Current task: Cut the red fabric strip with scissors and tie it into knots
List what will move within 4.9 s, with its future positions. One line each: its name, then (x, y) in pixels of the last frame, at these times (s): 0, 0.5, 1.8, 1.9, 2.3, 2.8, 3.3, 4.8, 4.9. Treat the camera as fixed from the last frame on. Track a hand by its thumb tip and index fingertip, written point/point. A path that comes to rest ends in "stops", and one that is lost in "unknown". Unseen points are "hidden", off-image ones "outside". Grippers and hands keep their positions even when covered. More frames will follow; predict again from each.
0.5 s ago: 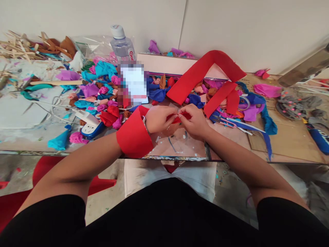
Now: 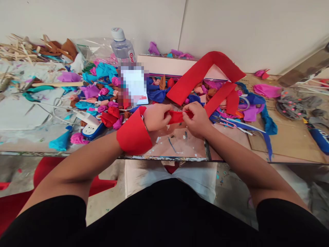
red fabric strip: (175, 117) (166, 114) (171, 117) (171, 117) (173, 124) (174, 119) (173, 118) (174, 114) (174, 114)
left hand: (169, 116)/(171, 116) (161, 104)/(166, 105) (164, 111)/(165, 115) (163, 111)/(165, 114) (173, 118)/(172, 120) (170, 114)/(168, 117) (169, 114)/(167, 117) (168, 110)/(169, 112) (168, 110)/(169, 113)
right hand: (184, 114)/(184, 115) (189, 110)/(189, 111) (185, 113)/(184, 114) (184, 113)/(183, 114) (180, 120)/(177, 117) (188, 113)/(181, 108) (183, 113)/(180, 110) (187, 105)/(185, 108) (188, 104)/(186, 108)

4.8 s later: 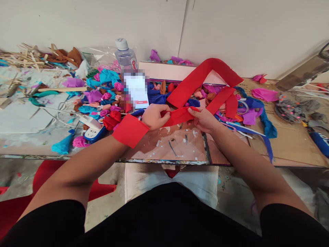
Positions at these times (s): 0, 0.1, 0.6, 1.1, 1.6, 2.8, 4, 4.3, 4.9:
red fabric strip: (174, 118) (174, 118) (173, 119) (174, 120) (174, 120) (171, 130) (165, 134) (163, 134) (162, 136)
left hand: (168, 114)/(169, 116) (168, 114)/(169, 116) (168, 114)/(169, 117) (169, 115)/(170, 119) (169, 115)/(171, 118) (172, 122)/(174, 124) (173, 125)/(173, 128) stops
right hand: (187, 109)/(184, 112) (188, 108)/(186, 112) (189, 109)/(186, 106) (191, 107)/(189, 108) (191, 107)/(187, 105) (181, 121)/(178, 117) (178, 124)/(177, 124) stops

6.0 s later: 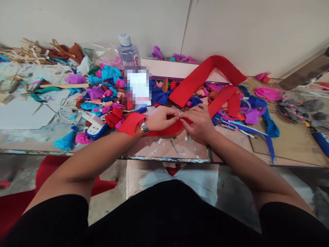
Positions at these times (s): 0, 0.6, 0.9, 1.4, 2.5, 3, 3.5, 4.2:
red fabric strip: (167, 131) (173, 128) (174, 129) (176, 128) (172, 132) (170, 132) (166, 132) (162, 133)
left hand: (178, 119)/(176, 122) (177, 120)/(176, 122) (177, 120)/(176, 121) (177, 120)/(175, 122) (177, 121)/(176, 123) (176, 120)/(175, 123) (171, 118)/(175, 119) (176, 121)/(175, 124)

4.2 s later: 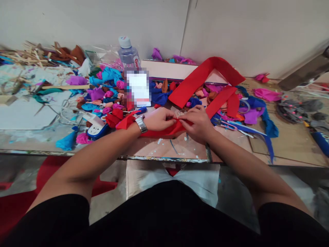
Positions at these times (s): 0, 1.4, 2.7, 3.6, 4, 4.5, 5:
red fabric strip: (162, 134) (162, 133) (171, 132) (170, 132) (171, 132) (167, 134) (163, 134)

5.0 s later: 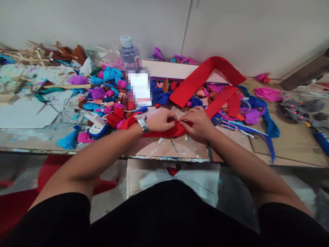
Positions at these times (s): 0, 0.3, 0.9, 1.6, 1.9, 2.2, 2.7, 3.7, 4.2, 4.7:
red fabric strip: (163, 134) (162, 133) (162, 133) (162, 133) (162, 133) (162, 133) (161, 131) (156, 135) stops
left hand: (173, 123)/(175, 125) (173, 122)/(173, 125) (175, 122)/(176, 124) (179, 121)/(176, 125) (179, 121)/(177, 124) (178, 122)/(176, 125) (179, 118)/(177, 121) (178, 125)/(173, 128) (177, 122)/(176, 125) (177, 121)/(177, 125)
right hand: (181, 122)/(178, 123) (181, 122)/(179, 122) (181, 122)/(179, 122) (182, 127)/(179, 121) (189, 129)/(181, 120) (194, 128)/(183, 119) (194, 110)/(187, 117) (182, 122)/(180, 122) stops

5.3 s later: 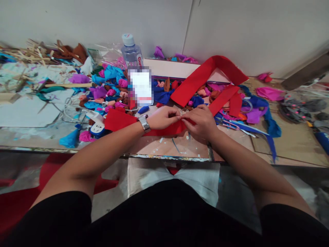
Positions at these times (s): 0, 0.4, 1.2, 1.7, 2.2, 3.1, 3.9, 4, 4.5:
red fabric strip: (157, 132) (158, 133) (163, 132) (144, 117) (144, 116) (162, 133) (164, 133) (164, 133) (162, 133)
right hand: (183, 120)/(180, 119) (183, 119)/(181, 119) (183, 120)/(182, 121) (183, 121)/(183, 122) (184, 121)/(184, 121) (184, 121)/(183, 121) (187, 120)/(187, 120) (186, 120)/(187, 120) (183, 121)/(181, 122)

